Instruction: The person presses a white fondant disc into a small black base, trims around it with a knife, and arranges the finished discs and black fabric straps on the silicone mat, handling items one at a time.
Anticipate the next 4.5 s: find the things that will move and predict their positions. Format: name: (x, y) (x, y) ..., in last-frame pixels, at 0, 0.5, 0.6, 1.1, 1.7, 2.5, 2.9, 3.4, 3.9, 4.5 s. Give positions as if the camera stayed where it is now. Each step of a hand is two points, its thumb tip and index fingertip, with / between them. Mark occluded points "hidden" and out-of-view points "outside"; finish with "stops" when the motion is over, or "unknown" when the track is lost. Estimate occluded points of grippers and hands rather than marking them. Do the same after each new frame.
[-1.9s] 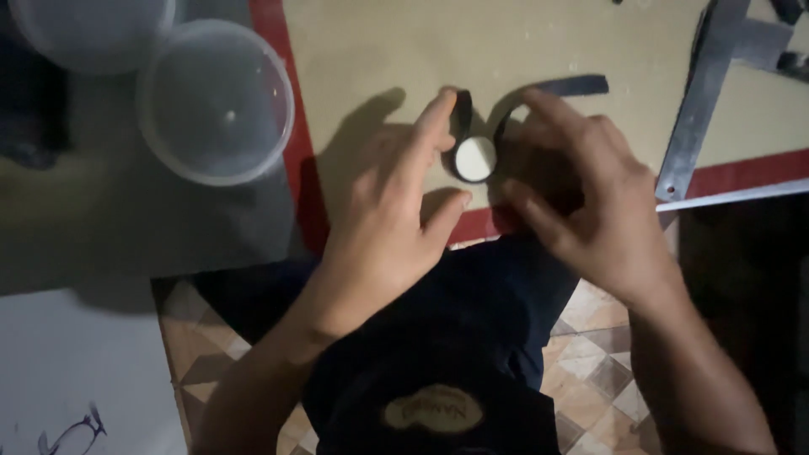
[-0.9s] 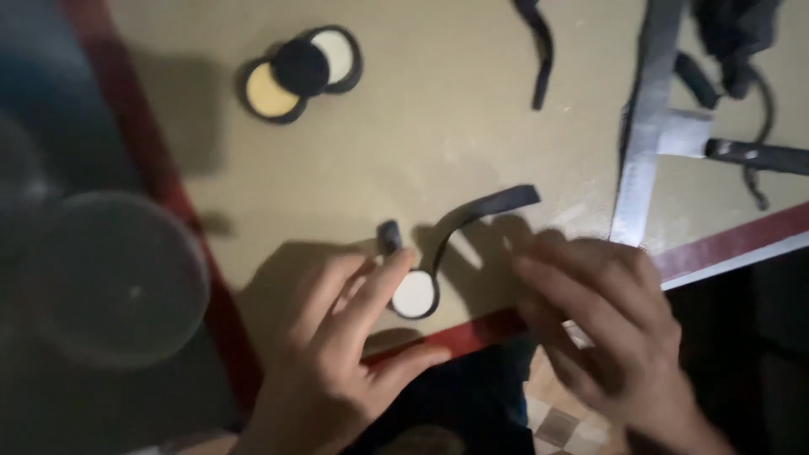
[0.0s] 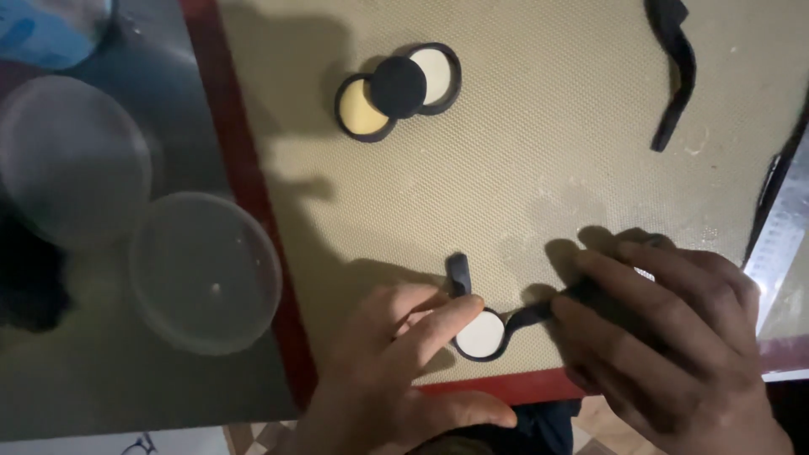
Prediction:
white fondant disc: (479, 334) (471, 334) (472, 335) (470, 325) (472, 332) (481, 326) (506, 316) (519, 303) (507, 286) (508, 299)
black fondant strip: (518, 321) (521, 335) (523, 334) (531, 320) (525, 325) (519, 303) (540, 290) (555, 278) (540, 250) (529, 241)
left hand: (507, 421)/(488, 335) (494, 404)/(477, 346) (489, 391)/(471, 314) (484, 374)/(465, 287) (495, 374)/(464, 276) (527, 359)/(461, 248) (529, 340)/(495, 249) (543, 333)/(479, 257) (525, 305)/(480, 210) (530, 314)/(505, 223)
right hand: (560, 358)/(557, 306) (585, 354)/(591, 326) (586, 358)/(593, 335) (642, 317)/(650, 292) (622, 282)/(599, 239) (558, 245)/(532, 209) (565, 242)/(539, 205) (584, 228)/(568, 184) (567, 334)/(600, 275) (549, 339)/(606, 264)

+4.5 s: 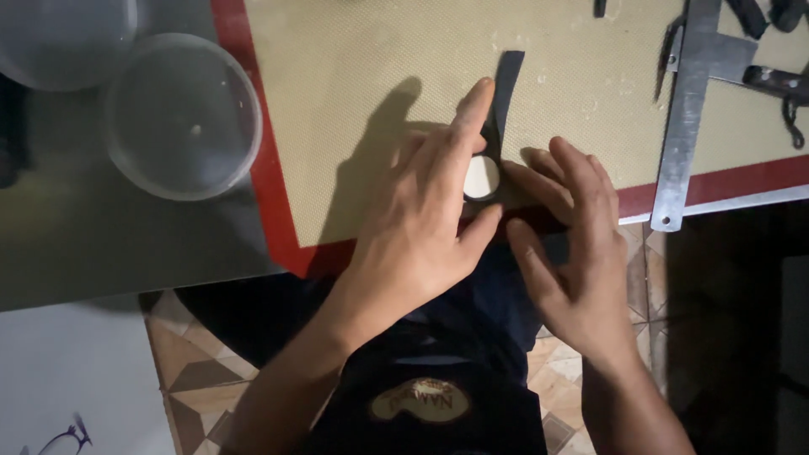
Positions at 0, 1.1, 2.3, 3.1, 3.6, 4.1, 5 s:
white fondant disc: (478, 177) (486, 181) hidden hidden (461, 179) stops
black fondant strip: (497, 126) (509, 136) (505, 130) (512, 136) (495, 139) (485, 141) (500, 137)
steel ruler: (685, 107) (685, 107) (719, 83) (746, 131) hidden hidden (565, 206)
left hand: (498, 207)/(475, 83) (506, 204)/(492, 84) (468, 164)/(504, 71) (480, 170)/(505, 55) (477, 188)/(481, 70) (471, 191)/(470, 72) (487, 193)/(481, 86)
right hand: (514, 230)/(559, 142) (518, 239)/(574, 140) (737, 235)/(757, 208) (706, 248)/(720, 235) unknown

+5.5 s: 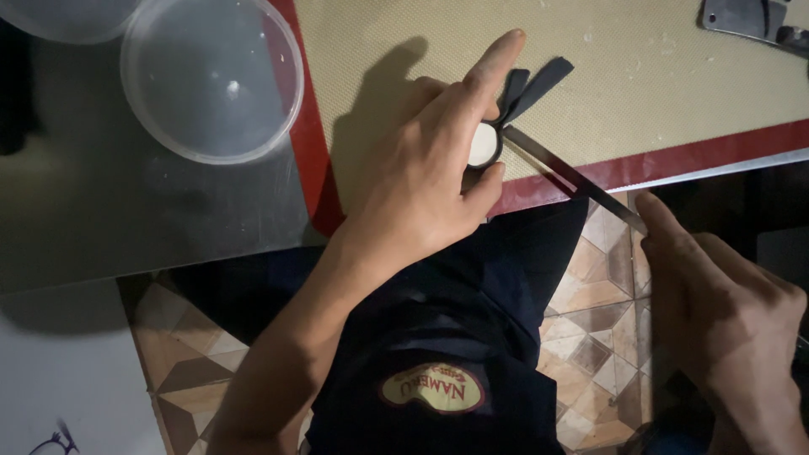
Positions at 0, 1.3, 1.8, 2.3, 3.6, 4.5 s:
white fondant disc: (479, 144) (478, 145) (479, 150) (479, 152) (481, 156) (492, 156)
black fondant strip: (521, 100) (516, 100) (519, 103) (519, 103) (562, 73) (573, 74)
steel ruler: (578, 182) (566, 188) (565, 188) (559, 185) (628, 29) (689, 84)
left hand: (504, 162)/(512, 39) (500, 162)/(495, 37) (513, 167)/(497, 32) (515, 171)/(489, 30) (481, 203)/(484, 61) (488, 191)/(485, 135)
right hand: (652, 248)/(647, 194) (629, 273)/(626, 212) (626, 274)/(623, 213) (618, 263)/(618, 208) (668, 80)/(686, 36) (494, 207)/(523, 144)

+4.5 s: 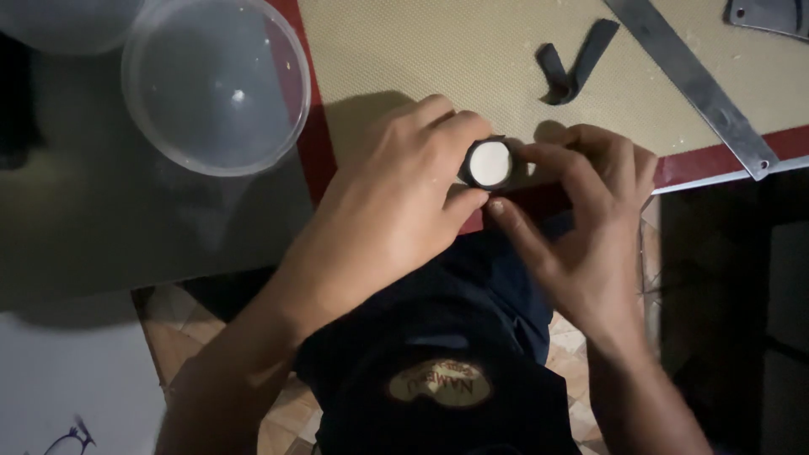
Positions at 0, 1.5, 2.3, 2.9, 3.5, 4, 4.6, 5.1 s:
left hand: (486, 198)/(482, 140) (474, 193)/(480, 125) (462, 218)/(433, 104) (440, 184)/(419, 84) (442, 190)/(429, 78) (442, 192)/(429, 83) (445, 226)/(412, 105) (459, 279)/(405, 153)
right hand: (492, 213)/(522, 149) (483, 203)/(499, 131) (476, 193)/(506, 149) (464, 211)/(483, 146) (471, 217)/(476, 159) (465, 213)/(482, 146) (469, 215)/(476, 160) (464, 206)/(507, 107)

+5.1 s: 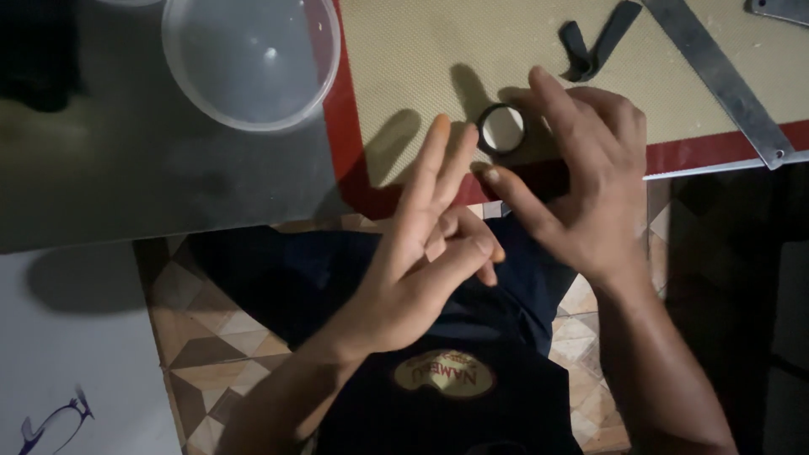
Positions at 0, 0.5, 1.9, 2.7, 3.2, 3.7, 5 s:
white fondant disc: (503, 129) (515, 121) (475, 117) (475, 126) (473, 128) (492, 116) (482, 113)
steel ruler: (712, 70) (712, 70) (649, 29) (690, 70) (665, 182) (540, 146) (524, 144)
left hand: (482, 234)/(436, 117) (481, 233)/(448, 120) (477, 150)/(503, 57) (481, 157)/(507, 62) (482, 160)/(504, 51) (496, 149)/(500, 117) (493, 149)/(496, 110)
right hand: (487, 174)/(534, 74) (570, 180)/(672, 73) (694, 197)/(724, 131) (672, 210)/(674, 203) (645, 239)/(667, 215) (549, 246)/(569, 163) (534, 244)/(550, 164)

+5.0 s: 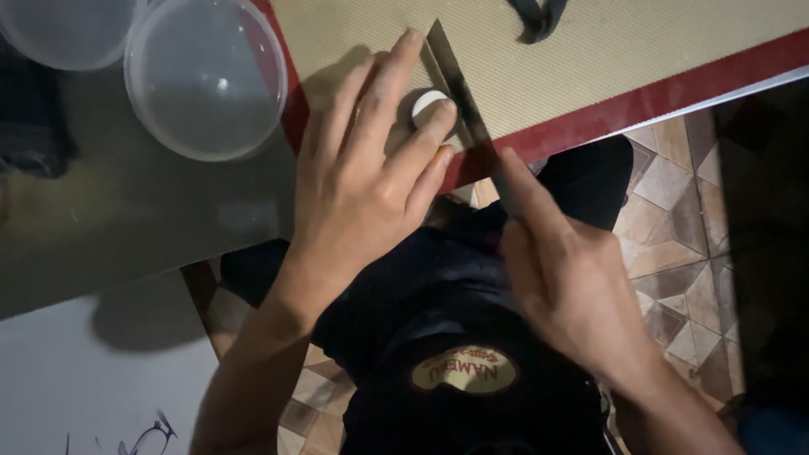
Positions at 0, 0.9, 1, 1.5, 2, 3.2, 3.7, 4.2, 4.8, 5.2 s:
white fondant disc: (434, 112) (427, 114) (425, 114) (411, 112) (413, 130) (416, 131) (409, 128) (408, 133) (401, 134) (394, 134)
steel ruler: (480, 136) (482, 148) (476, 141) (462, 135) (463, 139) (468, 139) (455, 137) (463, 136) (444, 144) (447, 143)
left hand: (452, 147)/(445, 108) (448, 160)/(438, 116) (449, 164)/(440, 116) (443, 171)/(425, 115) (415, 163)/(406, 118) (437, 166)/(424, 119) (432, 165)/(418, 123) (438, 175)/(412, 128) (424, 165)/(407, 130) (413, 155)/(403, 130)
right hand: (513, 235)/(514, 151) (516, 243)/(518, 155) (507, 242)/(507, 153) (491, 230)/(487, 140) (501, 234)/(497, 146) (503, 236)/(500, 148) (486, 242)/(483, 150) (497, 238)/(489, 142) (482, 246)/(476, 155) (483, 248)/(475, 163)

